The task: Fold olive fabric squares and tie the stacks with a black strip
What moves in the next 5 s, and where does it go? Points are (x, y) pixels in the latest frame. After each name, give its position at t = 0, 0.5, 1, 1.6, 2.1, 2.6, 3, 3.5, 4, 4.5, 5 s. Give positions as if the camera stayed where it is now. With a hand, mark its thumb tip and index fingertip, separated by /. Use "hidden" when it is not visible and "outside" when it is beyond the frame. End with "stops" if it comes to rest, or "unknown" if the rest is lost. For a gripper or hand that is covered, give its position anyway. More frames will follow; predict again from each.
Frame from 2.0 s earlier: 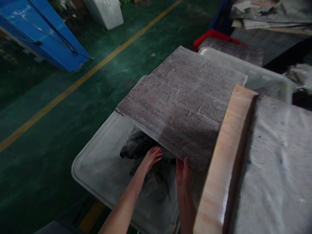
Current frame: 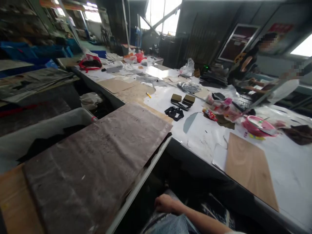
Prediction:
black fabric strip: (174, 113) (182, 107) (184, 113) (204, 120) (214, 125) (216, 126) (217, 126) (217, 128) (218, 130) (220, 130) (221, 130)
right hand: (158, 211)/(155, 209) (179, 130)/(177, 129) (183, 120)/(182, 122) (226, 131)/(224, 132) (232, 139)/(232, 136) (206, 129)/(204, 130) (207, 130)/(203, 133) (206, 134)/(203, 136) (211, 131)/(209, 130) (212, 132)/(211, 135) (215, 133)/(215, 138)

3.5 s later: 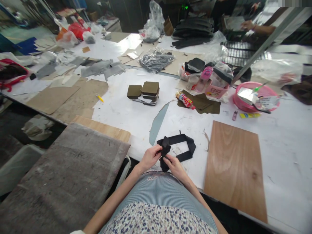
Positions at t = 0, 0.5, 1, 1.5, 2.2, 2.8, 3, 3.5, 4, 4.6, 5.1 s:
black fabric strip: (175, 149) (176, 153) (179, 153) (181, 152) (179, 148) (177, 151) (176, 150) (179, 151) (180, 153) (184, 153) (184, 152)
left hand: (161, 153)/(165, 152) (165, 160)/(168, 162) (170, 161)/(171, 164) (173, 161)/(169, 168) (170, 152)/(171, 156) (166, 151)/(162, 156) (166, 150)/(163, 156) (157, 147)/(156, 152) (164, 152)/(164, 152) (168, 156)/(169, 160) (170, 159)/(170, 163)
right hand: (163, 158)/(161, 160) (170, 152)/(171, 145) (173, 151)/(174, 153) (179, 150)/(180, 155) (178, 157)/(174, 155) (184, 154)/(181, 159) (169, 162)/(170, 164) (206, 154)/(204, 161) (202, 159)/(202, 162) (173, 144)/(173, 150) (173, 147)/(174, 154)

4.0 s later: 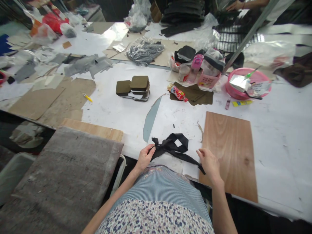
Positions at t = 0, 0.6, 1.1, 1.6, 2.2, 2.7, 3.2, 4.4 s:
left hand: (156, 149)/(158, 148) (161, 152)/(163, 155) (163, 155)/(164, 158) (163, 156)/(164, 159) (167, 159)/(164, 164) (168, 161)/(165, 167) (158, 154)/(158, 153) (161, 151)/(161, 155)
right hand: (196, 151)/(196, 154) (165, 139)/(166, 145) (166, 143)/(168, 149) (167, 142)/(166, 148) (171, 142)/(170, 149) (172, 144)/(171, 150) (172, 142)/(169, 143) (166, 144)/(164, 147)

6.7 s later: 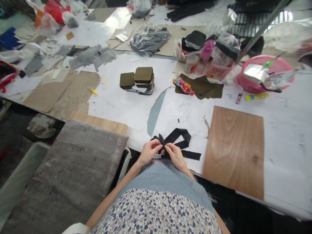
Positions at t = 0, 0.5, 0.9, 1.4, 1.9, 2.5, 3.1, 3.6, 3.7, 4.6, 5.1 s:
left hand: (163, 146)/(162, 147) (164, 146)/(162, 148) (164, 149)/(164, 149) (161, 153)/(162, 154) (160, 157)/(161, 155) (159, 160)/(160, 157) (158, 163)/(159, 161) stops
right hand: (165, 145)/(164, 150) (167, 147)/(165, 145) (167, 150)/(166, 151) (167, 152)/(165, 154) (166, 154)/(163, 156) (165, 156)/(163, 159) (165, 159)/(163, 160) (165, 163)/(164, 165) stops

